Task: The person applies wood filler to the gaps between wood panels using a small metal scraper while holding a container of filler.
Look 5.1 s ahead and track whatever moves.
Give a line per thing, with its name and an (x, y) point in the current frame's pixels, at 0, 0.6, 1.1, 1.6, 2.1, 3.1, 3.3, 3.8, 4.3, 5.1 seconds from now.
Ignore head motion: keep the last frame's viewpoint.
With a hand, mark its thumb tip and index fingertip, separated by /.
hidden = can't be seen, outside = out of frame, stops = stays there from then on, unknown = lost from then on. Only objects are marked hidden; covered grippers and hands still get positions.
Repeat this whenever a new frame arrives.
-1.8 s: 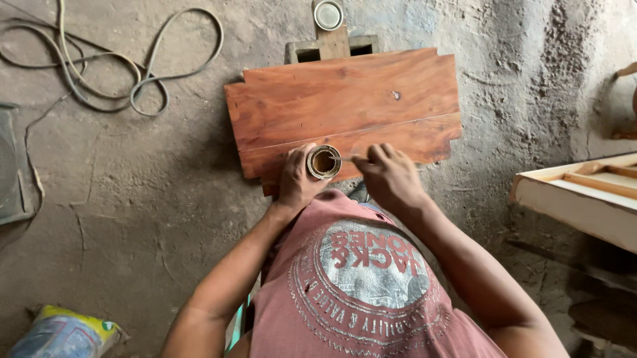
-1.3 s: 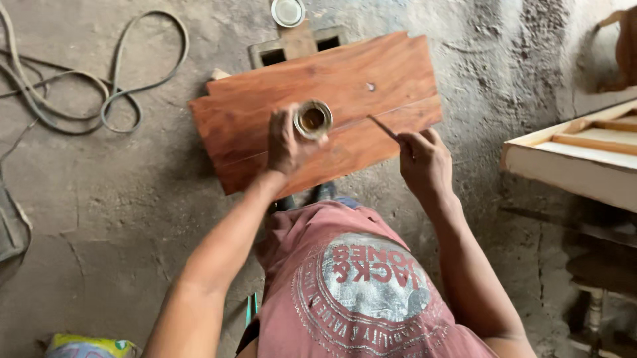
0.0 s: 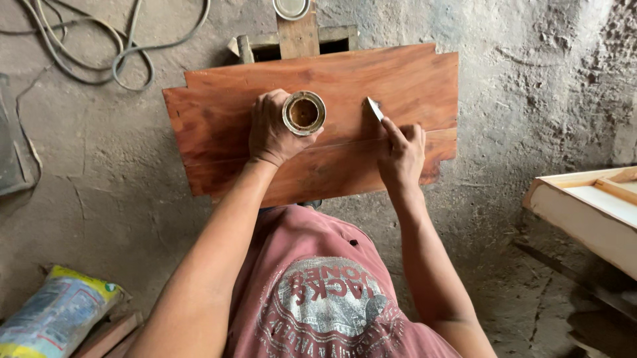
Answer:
small metal scraper: (378, 113) (381, 113) (366, 117) (348, 121) (369, 126) (364, 101) (385, 93) (370, 86) (344, 89) (431, 78)
right hand: (387, 136)/(384, 120) (389, 136)/(387, 121) (376, 137)/(369, 126) (363, 137)/(358, 128) (378, 144)/(376, 132) (374, 123)/(370, 108) (389, 113)/(387, 103) (382, 111)/(375, 97) (354, 115)/(349, 95) (431, 103)/(432, 86)

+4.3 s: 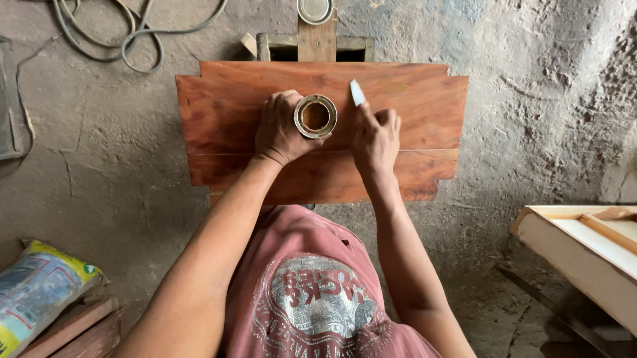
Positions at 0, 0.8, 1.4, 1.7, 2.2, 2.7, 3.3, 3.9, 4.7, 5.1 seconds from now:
open tin of wood filler: (316, 116) (311, 120) (310, 120) (313, 120) (314, 117) (315, 115) (316, 118) (317, 114) (328, 106) (303, 203)
small metal scraper: (358, 96) (442, 96) (447, 97) (430, 91) (441, 169) (439, 156) (425, 160) (419, 193) (398, 223) (341, 232)
left hand: (329, 133)/(308, 102) (325, 136)/(308, 111) (323, 136)/(307, 116) (328, 135)/(310, 111) (331, 135)/(313, 106) (332, 133)/(311, 101) (332, 137)/(316, 109) (336, 132)/(314, 100) (334, 127)/(321, 94) (306, 213)/(295, 185)
right hand: (365, 123)/(363, 103) (440, 119)/(443, 103) (441, 118)/(440, 106) (440, 115)/(438, 100) (440, 188)/(445, 177) (440, 176)/(443, 166) (438, 181)/(431, 163) (420, 212)/(421, 198) (406, 247)/(402, 232) (363, 253)/(353, 236)

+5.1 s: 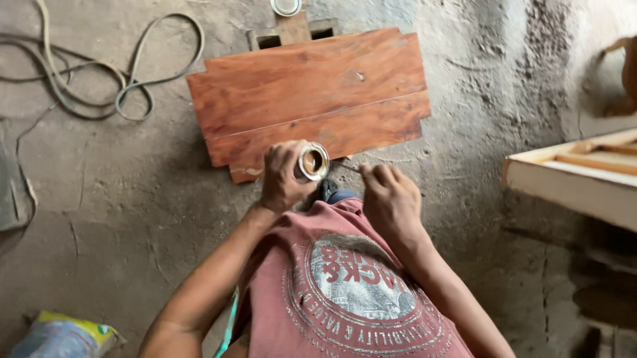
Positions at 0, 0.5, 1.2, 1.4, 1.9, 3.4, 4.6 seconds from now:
open tin of wood filler: (313, 161) (322, 188) (299, 158) (296, 144) (292, 148) stops
small metal scraper: (350, 167) (390, 176) (378, 152) (381, 151) (381, 150) (373, 152) (394, 154)
left hand: (317, 175)/(304, 142) (332, 204)/(314, 176) (310, 167)/(290, 148) (308, 156)/(288, 136) (308, 160)/(289, 141) (306, 158)/(284, 133) (305, 159)/(283, 133)
right hand: (373, 181)/(361, 167) (410, 185)/(407, 182) (392, 166)/(384, 157) (392, 167)/(387, 156) (391, 167)/(388, 157) (378, 168)/(372, 159) (394, 166)/(389, 159)

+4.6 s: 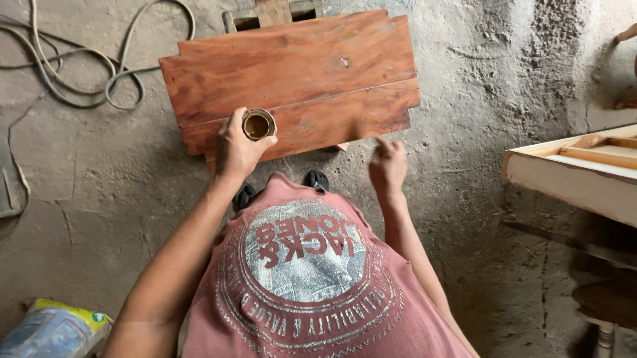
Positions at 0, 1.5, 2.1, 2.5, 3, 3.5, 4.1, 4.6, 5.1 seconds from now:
open tin of wood filler: (258, 125) (258, 124) (256, 126) (258, 126) (257, 125) (225, 149) (207, 152) (192, 171) (161, 200)
small metal scraper: (372, 136) (396, 141) (387, 132) (380, 122) (334, 152) (352, 128) (314, 147) (317, 157) (306, 173)
left hand: (275, 139)/(250, 112) (274, 140)/(250, 113) (273, 138)/(252, 116) (274, 139)/(252, 117) (273, 140)/(248, 114) (246, 157)/(208, 133) (226, 159)/(187, 140) (215, 178)/(174, 159) (183, 209)/(145, 188)
right hand: (373, 149)/(367, 143) (403, 154)/(402, 143) (398, 145)/(395, 138) (387, 136)/(383, 129) (345, 168)/(340, 159) (353, 135)/(351, 135) (326, 153)/(325, 150) (329, 170)/(328, 167) (318, 185)/(318, 180)

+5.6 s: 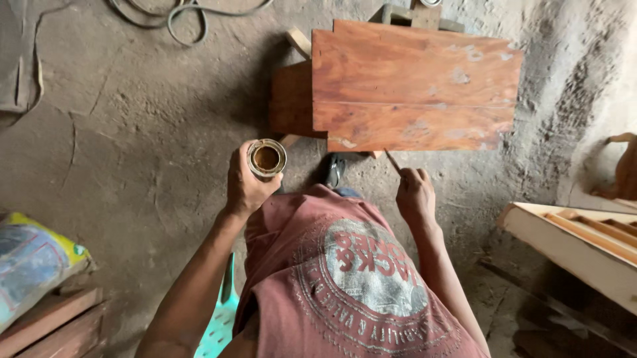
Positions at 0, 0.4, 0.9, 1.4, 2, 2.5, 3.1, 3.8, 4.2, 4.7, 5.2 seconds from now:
open tin of wood filler: (266, 158) (308, 139) (339, 138) (338, 134) (337, 133) (335, 135) (336, 136) (340, 135) (356, 139) (321, 143) (226, 196)
small metal scraper: (393, 163) (398, 167) (375, 150) (385, 156) (362, 151) (400, 154) (408, 164) (399, 174) (382, 152) (389, 137) (314, 113)
left hand: (279, 175)/(255, 144) (319, 152)/(302, 122) (343, 153)/(334, 120) (342, 152)/(333, 117) (343, 153)/(332, 116) (341, 153)/(331, 117) (342, 153)/(332, 116) (345, 153)/(335, 116) (360, 153)/(356, 122) (331, 156)/(313, 126) (257, 201)/(207, 191)
right hand: (405, 179)/(402, 174) (408, 183)/(405, 178) (386, 167)/(381, 158) (385, 169)/(378, 159) (382, 165)/(375, 154) (399, 176)/(398, 166) (405, 180)/(403, 169) (397, 185)/(392, 176) (408, 174)/(396, 160) (407, 150)/(404, 144) (328, 120)/(316, 117)

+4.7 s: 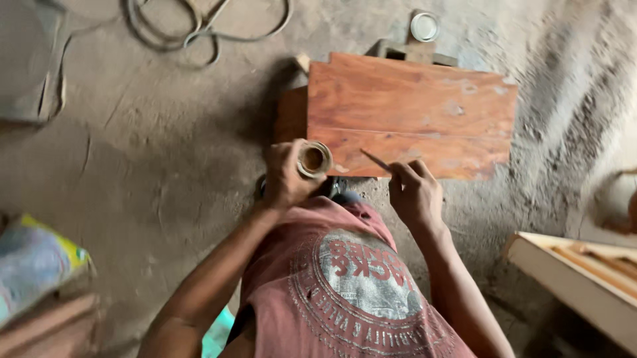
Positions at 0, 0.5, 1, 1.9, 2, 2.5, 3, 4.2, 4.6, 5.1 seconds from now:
open tin of wood filler: (314, 160) (217, 198) (197, 216) (180, 213) (179, 209) (180, 209) (180, 203) stops
small metal scraper: (377, 161) (312, 133) (299, 136) (299, 124) (296, 128) (296, 131) (289, 129) (294, 120) (290, 116) (298, 119)
left hand: (323, 174)/(308, 144) (247, 206)/(200, 191) (224, 219)/(172, 204) (208, 216)/(160, 204) (208, 215)/(158, 202) (208, 214)/(160, 200) (209, 210)/(165, 196) (204, 209)/(170, 196) (209, 208)/(173, 194) (210, 208)/(170, 195)
right hand: (394, 175)/(391, 169) (324, 142)/(313, 138) (318, 144)/(305, 135) (321, 131)/(309, 125) (318, 138)/(305, 132) (317, 137)/(305, 131) (313, 139)/(300, 131) (316, 129)/(305, 121) (310, 125)/(296, 118) (310, 129)/(296, 127)

